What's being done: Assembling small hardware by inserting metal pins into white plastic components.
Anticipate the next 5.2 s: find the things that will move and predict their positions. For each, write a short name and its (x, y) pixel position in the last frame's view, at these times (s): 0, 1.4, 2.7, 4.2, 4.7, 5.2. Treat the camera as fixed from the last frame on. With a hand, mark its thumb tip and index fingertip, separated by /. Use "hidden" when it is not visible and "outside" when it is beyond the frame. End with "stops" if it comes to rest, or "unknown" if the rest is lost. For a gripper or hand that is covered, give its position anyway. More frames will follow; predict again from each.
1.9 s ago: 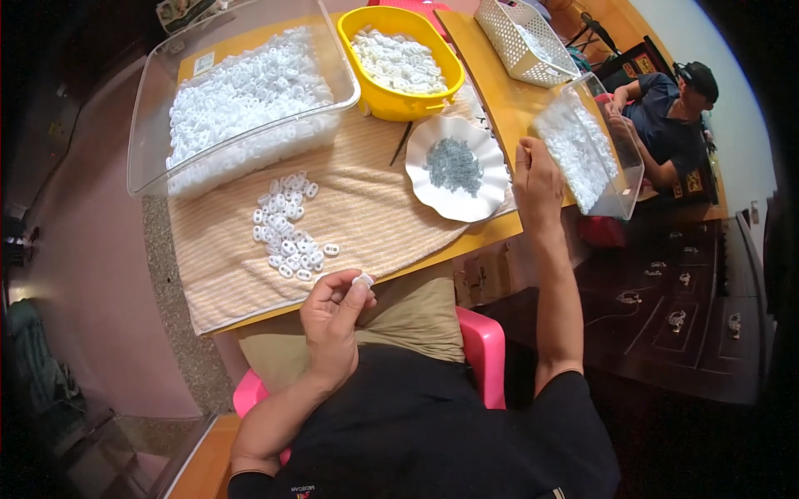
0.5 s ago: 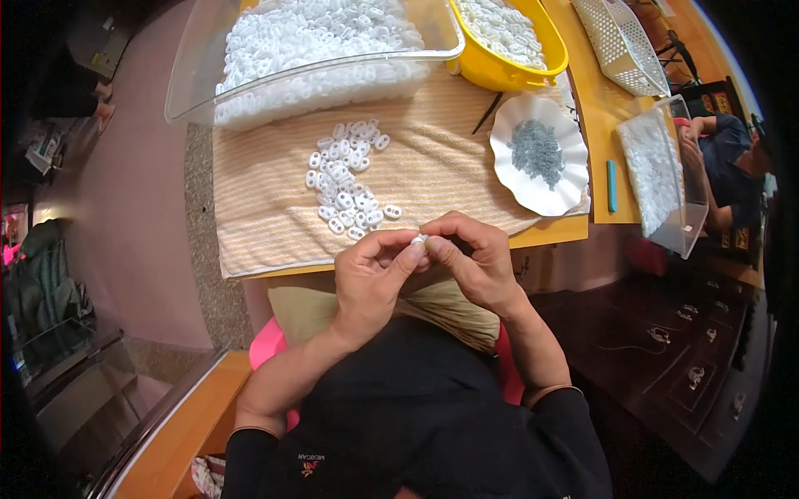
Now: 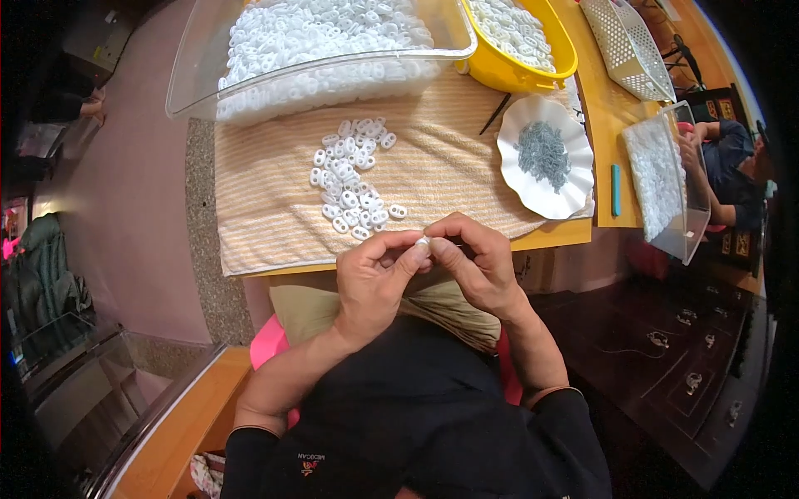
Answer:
small white plastic insert: hidden (438, 234) (430, 246) (423, 244) (431, 238) (430, 240)

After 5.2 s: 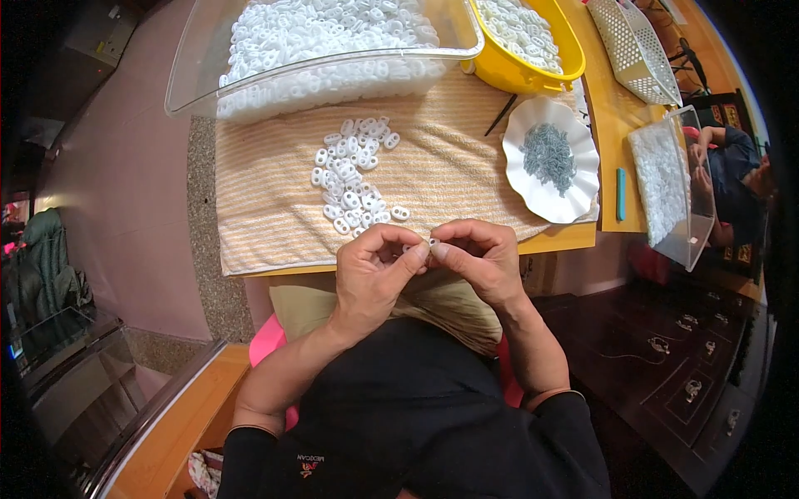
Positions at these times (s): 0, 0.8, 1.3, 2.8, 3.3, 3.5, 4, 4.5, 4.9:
white oval two-hole plastic housing: hidden (412, 244) (419, 237) (427, 242) stops

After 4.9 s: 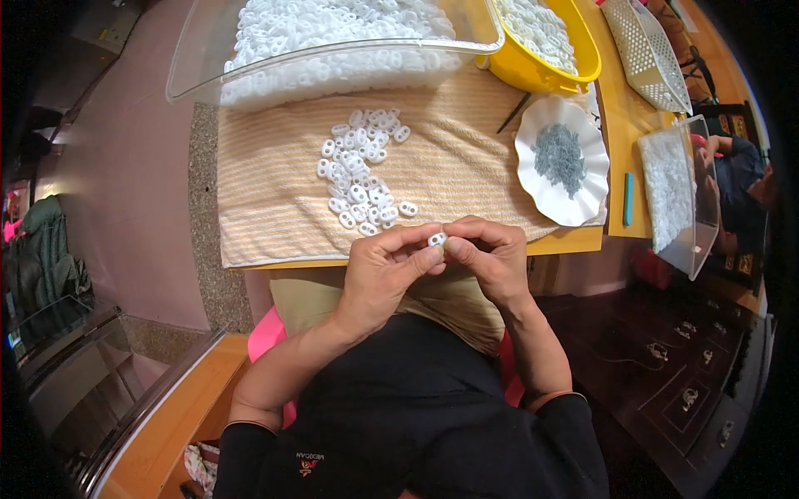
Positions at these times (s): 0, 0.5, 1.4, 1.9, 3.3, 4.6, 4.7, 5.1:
left hand: (438, 252)/(442, 228) (435, 249)/(436, 235) (428, 249)/(428, 239) stops
right hand: (450, 245)/(444, 233) (450, 245)/(443, 233) (434, 257)/(439, 237) (429, 254)/(436, 229) (433, 252)/(435, 231) (468, 186)/(467, 165) (452, 206)/(445, 180) (414, 208)/(414, 193)

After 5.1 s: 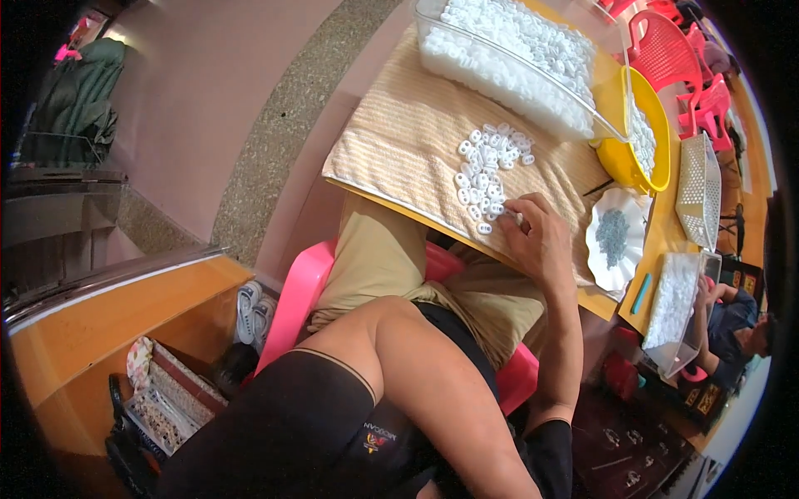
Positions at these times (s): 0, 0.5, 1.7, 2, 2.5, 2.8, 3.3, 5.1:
white oval two-hole plastic housing: hidden hidden (517, 201) (533, 210) stops
left hand: outside outside (574, 319)/(550, 323) (542, 223)/(540, 209) (532, 221)/(527, 216) (529, 227)/(526, 222) (527, 249)/(524, 243) (518, 242)/(517, 233)
right hand: (509, 219)/(514, 208) (514, 212)/(513, 197) (526, 203)/(531, 202) (543, 232)/(547, 228) (551, 252)/(556, 242) (593, 260)/(606, 253) (581, 256)/(599, 248) (582, 265)/(591, 258)

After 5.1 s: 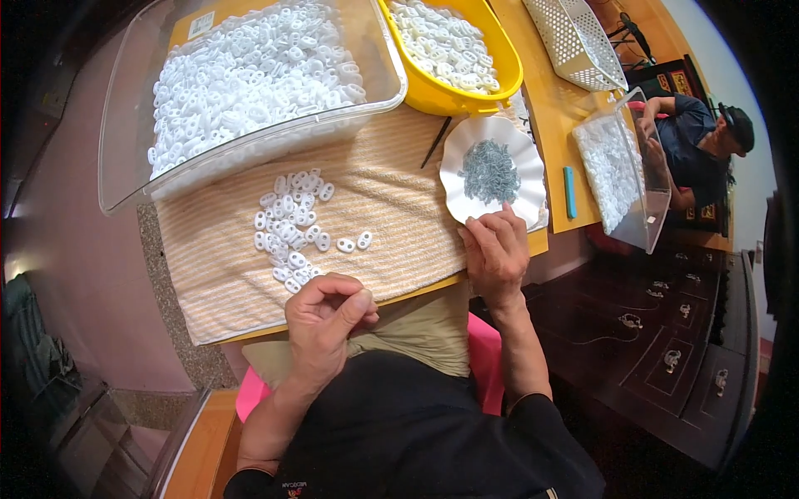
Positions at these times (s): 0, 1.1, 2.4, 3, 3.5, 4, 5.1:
left hand: (362, 298)/(357, 288) (387, 309)/(388, 303) (377, 295)/(378, 286) (376, 296)/(382, 280) (377, 296)/(381, 280) (378, 297)/(382, 282) (384, 301)/(387, 286)
right hand: (471, 232)/(473, 223) (405, 317)/(415, 303) (397, 290)/(392, 285) (399, 288)/(393, 283) (400, 288)/(394, 283) (402, 289)/(396, 285) (397, 294)/(396, 290)

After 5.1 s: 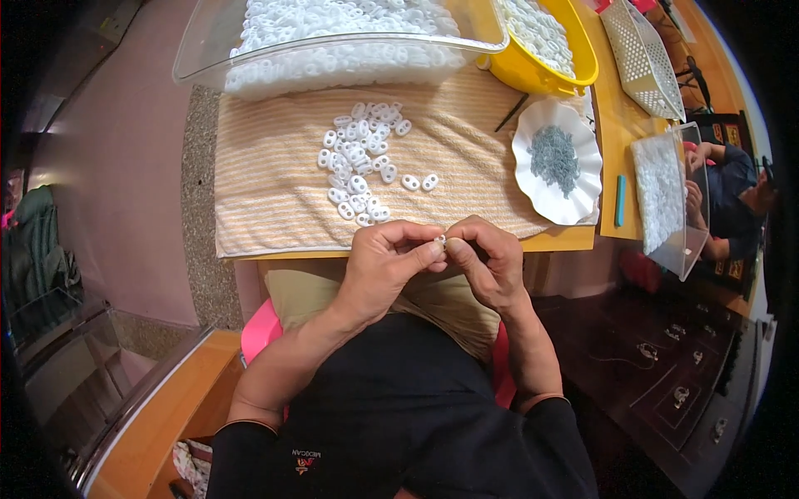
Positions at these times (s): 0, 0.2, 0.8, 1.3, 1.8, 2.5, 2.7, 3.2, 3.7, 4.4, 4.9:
white oval two-hole plastic housing: (429, 182) (429, 182) (429, 182) (430, 184) (442, 181) (443, 193) (444, 197) (445, 207) stops
small white plastic insert: (441, 241) (438, 241) (439, 235) (427, 223) (418, 214) (414, 211) (415, 211) (417, 214) stops
small metal spring pin: hidden hidden (449, 233) (438, 220) hidden hidden hidden hidden hidden (429, 213) (430, 215)
left hand: (437, 247)/(442, 234) (437, 246)/(441, 234) (435, 240)/(439, 226) (421, 229)/(426, 215) (414, 223)/(415, 207) (410, 217)/(410, 203) (410, 216)/(410, 204) (411, 220)/(412, 206) (414, 221)/(414, 207) stops
right hand: (451, 244)/(449, 241) (449, 243)/(448, 240) (458, 239)/(449, 230) (445, 193)/(441, 176) (453, 196)/(455, 187) (443, 199)/(445, 188) (445, 201)/(442, 187) (445, 219)/(442, 198) (441, 224)/(436, 200) (447, 214)/(439, 196) (447, 219)/(440, 199)

